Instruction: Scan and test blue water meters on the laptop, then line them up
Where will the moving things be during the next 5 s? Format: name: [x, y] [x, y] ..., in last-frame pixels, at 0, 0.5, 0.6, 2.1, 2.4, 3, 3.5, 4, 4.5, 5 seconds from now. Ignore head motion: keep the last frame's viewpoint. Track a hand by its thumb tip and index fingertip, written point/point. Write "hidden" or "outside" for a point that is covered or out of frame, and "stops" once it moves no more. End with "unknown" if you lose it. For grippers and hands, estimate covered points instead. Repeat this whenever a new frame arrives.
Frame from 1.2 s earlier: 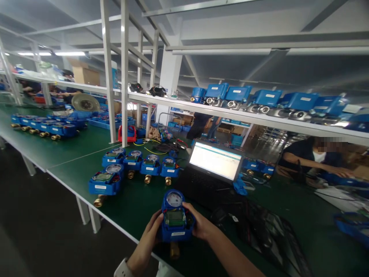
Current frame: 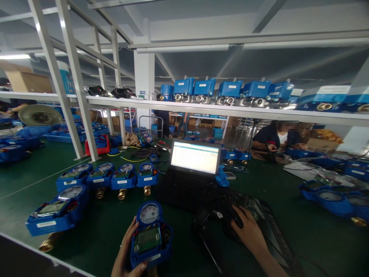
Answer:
black handheld barcode scanner: [205, 233] [205, 233] [205, 233] [205, 233] [205, 238] [206, 241] [206, 243] [205, 233] stops
black computer mouse: [237, 218] [237, 218] [237, 218] [243, 223] [243, 223] [243, 223] [243, 223] [239, 215] stops
left hand: [141, 254]/[138, 226] [142, 255]/[139, 225] [143, 254]/[139, 226] [148, 260]/[139, 225] [154, 264]/[139, 223] [156, 264]/[139, 221] [155, 262]/[139, 222] [152, 260]/[138, 224] stops
right hand: [233, 218]/[232, 206] [233, 218]/[231, 207] [233, 218]/[232, 207] [217, 230]/[218, 221] [206, 259]/[206, 239] unknown

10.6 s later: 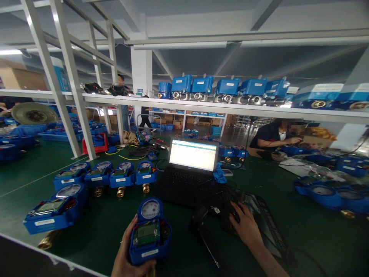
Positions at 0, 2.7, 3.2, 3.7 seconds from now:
black computer mouse: [235, 212] [233, 223] [233, 223] hidden
left hand: [151, 255]/[136, 221] [155, 263]/[136, 218] [151, 257]/[136, 219] [151, 253]/[137, 219]

